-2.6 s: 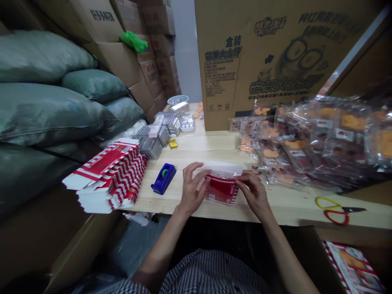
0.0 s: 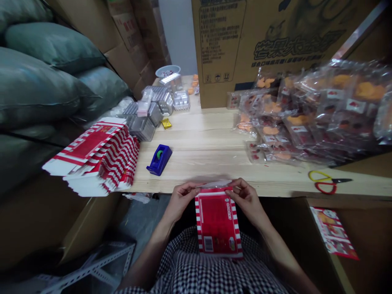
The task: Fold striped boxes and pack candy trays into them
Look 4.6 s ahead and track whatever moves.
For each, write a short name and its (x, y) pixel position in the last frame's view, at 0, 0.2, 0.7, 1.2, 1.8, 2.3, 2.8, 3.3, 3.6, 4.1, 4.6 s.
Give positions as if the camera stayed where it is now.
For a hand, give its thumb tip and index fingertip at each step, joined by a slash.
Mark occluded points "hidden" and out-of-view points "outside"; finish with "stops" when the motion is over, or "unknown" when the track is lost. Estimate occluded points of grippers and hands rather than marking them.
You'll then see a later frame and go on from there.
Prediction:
red and white striped box: (218, 220) (217, 217) (216, 218) (219, 217) (219, 216) (221, 217) (217, 221) (216, 220) (212, 211) (211, 206) (204, 207)
left hand: (200, 190)/(203, 185) (202, 190)/(203, 183) (201, 187)/(205, 188) (215, 190)/(219, 184) (215, 187)/(220, 184) (205, 190)/(212, 187) (205, 193)/(210, 191) (201, 197)/(207, 192) (191, 184)/(194, 176) (155, 163)/(152, 168) (150, 170)/(150, 174)
right hand: (228, 192)/(231, 189) (228, 189)/(232, 187) (225, 191)/(223, 188) (227, 186)/(224, 186) (230, 185)/(220, 182) (235, 196)/(227, 188) (229, 196)/(221, 187) (226, 196)/(219, 189) (223, 189)/(216, 184) (223, 191)/(218, 184) (218, 192)/(214, 186)

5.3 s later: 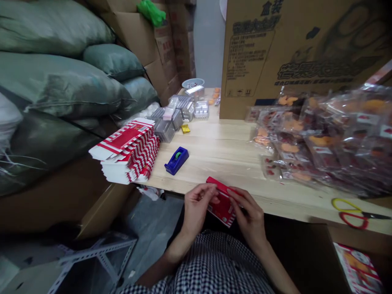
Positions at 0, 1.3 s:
red and white striped box: (221, 203) (236, 200)
left hand: (210, 187)/(211, 183) (200, 179)/(205, 176)
right hand: (234, 202)/(227, 192) (247, 215)/(241, 205)

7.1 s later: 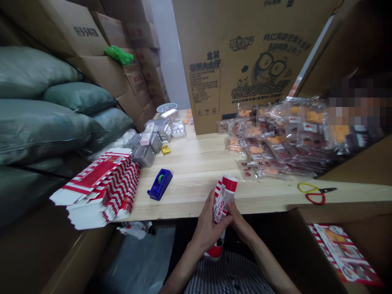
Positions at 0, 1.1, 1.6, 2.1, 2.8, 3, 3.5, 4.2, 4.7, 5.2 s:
red and white striped box: (222, 208) (227, 202) (217, 212) (218, 210) (221, 209) (221, 207) (223, 203) (220, 203) stops
left hand: (230, 218)/(216, 190) (215, 193)/(205, 177) (209, 197)/(201, 181) (215, 201)/(202, 184) (224, 209)/(218, 198) (222, 204)/(216, 195) (222, 201)/(215, 187) (216, 200)/(216, 196) (211, 196)/(212, 193) (208, 200)/(212, 193)
right hand: (226, 201)/(221, 190) (241, 191)/(237, 180) (224, 203)/(230, 184) (222, 198)/(234, 182) (224, 199)/(238, 181) (225, 198)/(239, 181) (225, 198)/(239, 181) (222, 195)/(231, 177) (226, 209)/(223, 193) (227, 210)/(227, 197)

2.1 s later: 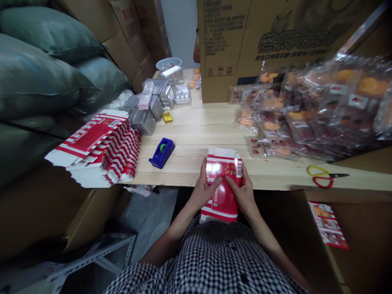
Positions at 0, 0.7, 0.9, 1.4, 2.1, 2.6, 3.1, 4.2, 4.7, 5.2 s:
red and white striped box: (221, 186) (225, 185) (225, 183) (228, 180) (224, 179) (222, 183) (223, 182) (220, 202) stops
left hand: (220, 178)/(207, 158) (228, 185)/(222, 174) (227, 181)/(220, 171) (227, 178)/(221, 163) (220, 176)/(220, 172) (215, 172)/(216, 168) (212, 175)/(215, 168) (207, 179)/(208, 170) (207, 171)/(207, 174) (206, 171)/(205, 162)
right hand: (228, 176)/(242, 159) (229, 176)/(247, 159) (231, 176)/(248, 159) (231, 176)/(249, 159) (228, 172)/(240, 154) (231, 186)/(228, 169) (230, 186)/(231, 173) (235, 178)/(236, 172) (232, 170)/(232, 170) (232, 171)/(234, 165)

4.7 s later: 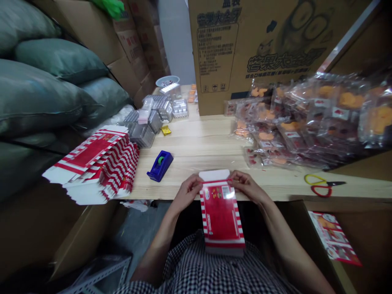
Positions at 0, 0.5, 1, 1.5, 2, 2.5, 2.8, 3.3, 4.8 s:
red and white striped box: (221, 213) (221, 214) (222, 215) (223, 218) (224, 215) (224, 217) (224, 218) (226, 220) (221, 197)
left hand: (204, 183)/(205, 186) (204, 183)/(203, 174) (205, 187)/(209, 186) (213, 188)/(217, 181) (214, 183)/(218, 182) (214, 185)/(218, 185) (215, 187)/(221, 187) (214, 197)/(221, 183) (215, 172)/(214, 163)
right hand: (229, 181)/(230, 181) (230, 182)/(232, 176) (230, 186)/(230, 186) (229, 187)/(226, 182) (230, 181)/(227, 184) (230, 184)/(226, 186) (237, 189)/(228, 185) (239, 192)/(231, 188) (240, 174)/(237, 170)

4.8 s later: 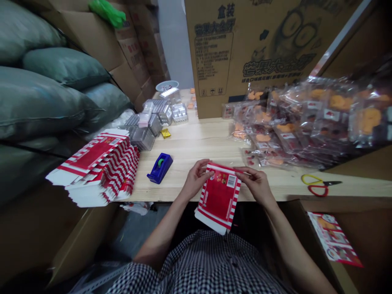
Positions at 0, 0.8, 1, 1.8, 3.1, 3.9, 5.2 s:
red and white striped box: (219, 197) (219, 200) (210, 204) (202, 200) (203, 205) (207, 187) (215, 180)
left hand: (213, 173)/(212, 164) (167, 173)/(158, 167) (159, 177)/(152, 176) (149, 181)/(148, 184) (204, 180)/(192, 167) (196, 184)/(200, 178) (210, 194)/(216, 186)
right hand: (237, 175)/(234, 170) (237, 183)/(234, 179) (228, 186)/(225, 182) (223, 185)/(218, 179) (216, 187)/(209, 176) (234, 174)/(232, 160) (226, 197)/(228, 172)

